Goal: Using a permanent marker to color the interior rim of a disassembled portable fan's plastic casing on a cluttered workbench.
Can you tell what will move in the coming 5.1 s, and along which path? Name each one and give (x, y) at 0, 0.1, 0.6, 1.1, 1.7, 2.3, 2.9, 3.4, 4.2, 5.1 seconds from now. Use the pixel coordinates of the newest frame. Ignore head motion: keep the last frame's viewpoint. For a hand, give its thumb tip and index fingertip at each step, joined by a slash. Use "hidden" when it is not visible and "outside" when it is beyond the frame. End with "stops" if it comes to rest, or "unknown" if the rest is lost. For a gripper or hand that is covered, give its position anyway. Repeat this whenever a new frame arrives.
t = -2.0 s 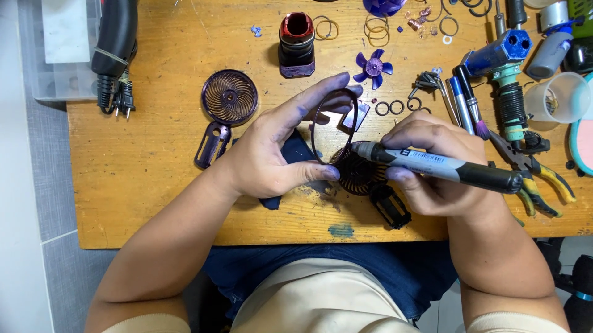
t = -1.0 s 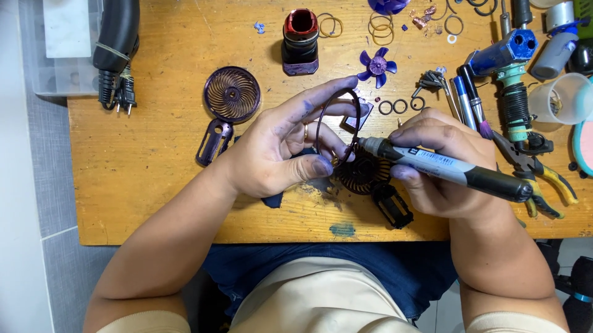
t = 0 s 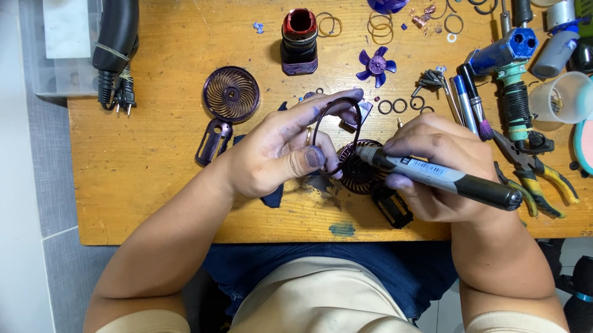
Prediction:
dark purple plastic fan ring: (337, 136) (337, 136) (333, 137) (332, 136) (334, 140) (333, 144) (330, 146) (327, 147) stops
gray and black permanent marker: (437, 177) (438, 175) (440, 173) (432, 176) (430, 175) (424, 178) (422, 178) (422, 186) (418, 184) (410, 185)
left hand: (321, 157)/(352, 98) (320, 156)/(352, 99) (315, 146)/(352, 103) (314, 132)/(352, 112) (318, 139)/(348, 115) (323, 132)/(350, 129) (326, 128)/(360, 110) (318, 117)/(360, 121) (325, 123)/(360, 103) (324, 102)/(347, 121)
right hand: (390, 179)/(389, 152) (389, 178)/(390, 151) (395, 176)/(396, 145) (387, 172)/(387, 150) (382, 171)/(385, 145) (378, 175)/(381, 151) (376, 176)/(379, 152) (380, 185)/(376, 161) (377, 176)/(378, 154) (372, 176)/(374, 154)

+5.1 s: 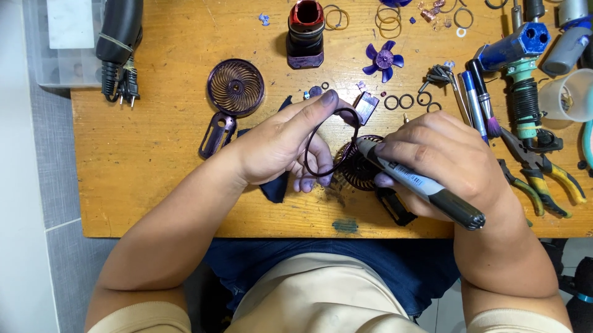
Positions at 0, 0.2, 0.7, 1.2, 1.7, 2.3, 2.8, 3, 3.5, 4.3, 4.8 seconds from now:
dark purple plastic fan ring: (332, 142) (333, 142) (336, 147) (351, 147) (362, 139) (351, 130) (354, 133) (354, 132) (353, 130) (353, 135) (354, 138)
gray and black permanent marker: (419, 183) (417, 181) (402, 139) (417, 138) (431, 130) (494, 144) (459, 161) (453, 168) (453, 168) (453, 173) (458, 178)
left hand: (332, 97)/(354, 117) (333, 100)/(348, 108) (331, 94)/(367, 138) (310, 90)/(366, 117) (349, 195)/(366, 90) (349, 186)/(351, 80) (350, 189)/(358, 84) (350, 185)/(359, 85) (347, 185)/(356, 84) (347, 189)/(356, 82) (344, 194)/(357, 93)
right hand: (379, 173)/(382, 151) (383, 169)/(382, 145) (356, 192)/(381, 135) (365, 185)/(401, 137) (371, 182)/(413, 127) (448, 146)/(439, 108) (414, 163)/(405, 131) (402, 164)/(400, 144) (401, 159)/(403, 132) (395, 170)/(398, 146) (401, 175)/(400, 149)

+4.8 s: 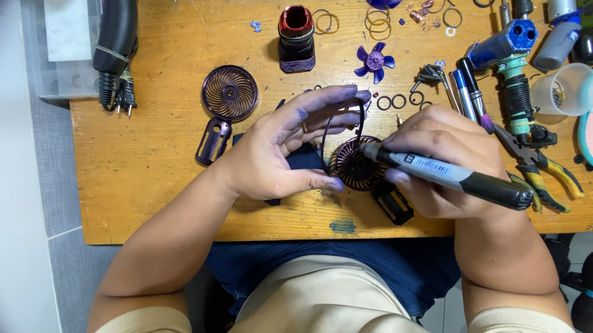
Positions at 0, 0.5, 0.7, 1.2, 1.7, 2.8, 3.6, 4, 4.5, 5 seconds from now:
left hand: (335, 192)/(343, 94) (333, 187)/(343, 87) (331, 187)/(342, 86) (330, 185)/(347, 90) (328, 193)/(347, 91) (325, 179)/(343, 89) (330, 181)/(346, 86) (327, 179)/(344, 84) (330, 186)/(347, 83) (330, 185)/(350, 87)
right hand: (389, 172)/(388, 147) (388, 161)/(393, 134) (387, 166)/(386, 143) (388, 167)/(386, 143) (386, 166)/(385, 145) (387, 169)/(386, 144) (389, 173)/(386, 149) (387, 167)/(389, 140) (387, 170)/(388, 143) (387, 172)/(386, 147)

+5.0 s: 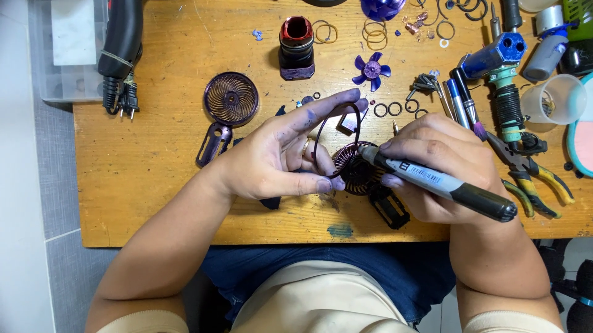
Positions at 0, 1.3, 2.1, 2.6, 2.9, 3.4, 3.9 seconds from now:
left hand: (329, 189)/(349, 95) (323, 175)/(340, 85) (317, 161)/(340, 88) (320, 163)/(343, 89) (324, 171)/(347, 97) (319, 164)/(348, 102) (321, 165)/(350, 108)
right hand: (384, 177)/(384, 152) (384, 175)/(387, 149) (382, 169)/(389, 141) (380, 170)/(383, 147) (380, 174)/(382, 153) (385, 169)/(383, 144) (377, 173)/(380, 155)

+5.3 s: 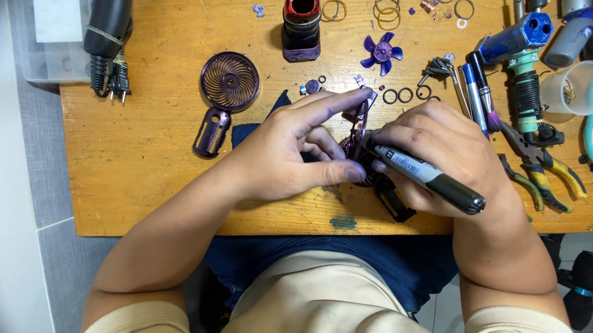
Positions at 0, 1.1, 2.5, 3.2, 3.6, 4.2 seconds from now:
dark purple plastic fan ring: (359, 132) (321, 129) (318, 134) (321, 151) (316, 160) (357, 138)
gray and black permanent marker: (422, 172) (508, 180) (475, 183) (439, 186) (429, 188) (412, 132)
left hand: (357, 177)/(367, 97) (283, 103)/(355, 111) (300, 77)/(348, 121) (322, 103)/(330, 139) (327, 111)/(337, 152) (346, 122)/(352, 96)
right hand: (387, 158)/(376, 136) (451, 163)/(466, 131) (408, 166)/(419, 141) (388, 171)/(389, 147) (382, 169)/(381, 149) (352, 195)/(401, 112)

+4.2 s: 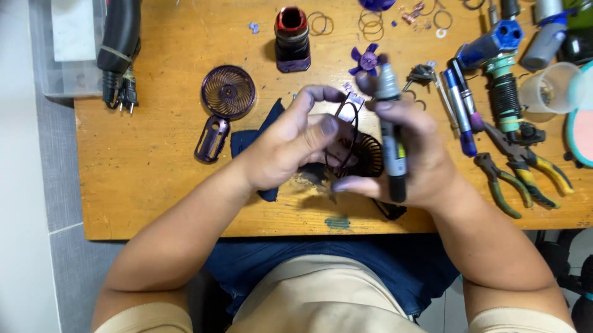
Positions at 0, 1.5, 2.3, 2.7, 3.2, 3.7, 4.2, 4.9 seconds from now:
dark purple plastic fan ring: (345, 140) (385, 123) (382, 119) (374, 123) (371, 128) (345, 130) (331, 112) (342, 128)
gray and black permanent marker: (392, 131) (427, 116) (421, 116) (410, 120) (416, 120) (394, 141) (433, 141) (399, 150)
right hand: (343, 193)/(379, 113) (366, 164)/(417, 96) (364, 164)/(412, 95) (357, 166)/(398, 97) (357, 169)/(406, 100) (349, 191)/(383, 130) (390, 134)/(393, 103) (377, 147)/(365, 118)

